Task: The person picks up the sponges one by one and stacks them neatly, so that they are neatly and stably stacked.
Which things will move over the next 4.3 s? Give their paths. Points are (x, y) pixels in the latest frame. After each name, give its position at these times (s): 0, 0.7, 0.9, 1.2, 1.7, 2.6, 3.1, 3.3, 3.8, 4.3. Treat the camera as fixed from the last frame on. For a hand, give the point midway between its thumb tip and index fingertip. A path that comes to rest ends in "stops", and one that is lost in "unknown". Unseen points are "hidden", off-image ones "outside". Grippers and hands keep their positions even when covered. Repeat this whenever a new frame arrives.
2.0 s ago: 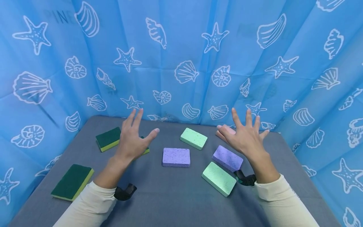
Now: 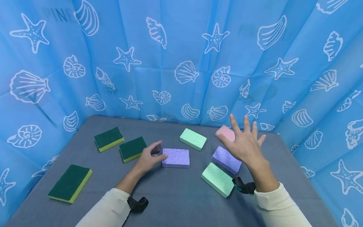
light green sponge: (218, 179) (218, 179) (218, 179) (218, 179) (218, 179) (218, 179) (217, 178) (217, 176) (214, 168) (208, 160)
right hand: (229, 124) (231, 130) (233, 135) (234, 143) (229, 157) (226, 182) (228, 183) (229, 181) (227, 171) (220, 162)

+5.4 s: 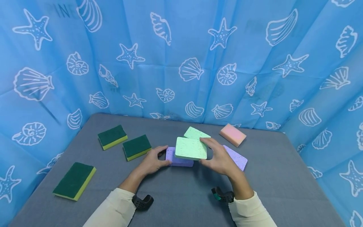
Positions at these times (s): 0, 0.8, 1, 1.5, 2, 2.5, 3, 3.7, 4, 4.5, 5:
light green sponge: (191, 149) (182, 150) (181, 151) stops
right hand: (203, 149) (194, 150) stops

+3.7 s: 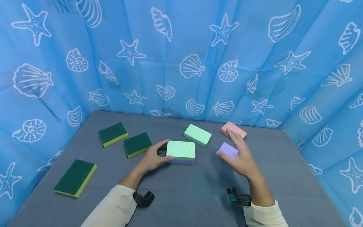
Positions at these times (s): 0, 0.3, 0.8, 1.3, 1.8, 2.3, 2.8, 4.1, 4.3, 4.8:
purple sponge: (229, 151) (229, 151) (229, 151) (229, 151) (229, 151) (233, 156) (233, 155) (228, 147) (224, 145) (214, 141)
right hand: (225, 141) (234, 142) (244, 143) (245, 147) (242, 156) (241, 159) (242, 158) (237, 149) (234, 148) (223, 144)

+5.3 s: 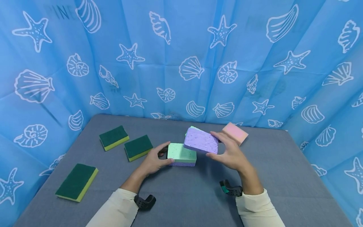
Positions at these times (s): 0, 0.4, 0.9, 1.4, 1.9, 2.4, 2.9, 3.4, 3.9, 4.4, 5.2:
purple sponge: (201, 141) (194, 142) (187, 143) (186, 145) (184, 147) stops
right hand: (211, 143) (205, 144) (198, 144) (195, 145) (194, 147) (193, 147) (192, 148) (192, 148) (192, 148) (192, 148) (208, 132)

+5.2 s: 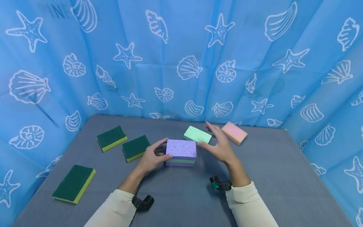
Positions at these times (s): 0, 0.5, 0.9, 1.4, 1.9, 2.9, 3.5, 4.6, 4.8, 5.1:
light green sponge: (197, 135) (197, 135) (197, 135) (197, 135) (197, 136) (201, 131) (204, 126) (197, 126) (193, 128) (189, 131)
right hand: (206, 132) (213, 128) (210, 134) (209, 138) (209, 139) (214, 134) (218, 128) (212, 129) (209, 131) (205, 133)

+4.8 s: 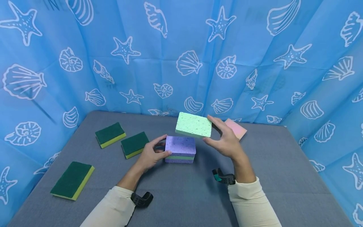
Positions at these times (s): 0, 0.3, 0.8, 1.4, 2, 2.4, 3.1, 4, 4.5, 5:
light green sponge: (193, 125) (189, 128) (183, 133) (182, 136) (181, 140) stops
left hand: (172, 144) (172, 144) (172, 144) (172, 144) (172, 144) (172, 144) (172, 144) (175, 136) (174, 139) (173, 139)
right hand: (209, 128) (205, 130) (198, 134) (196, 136) (194, 140) (194, 141) (194, 142) (194, 142) (195, 141) (227, 120)

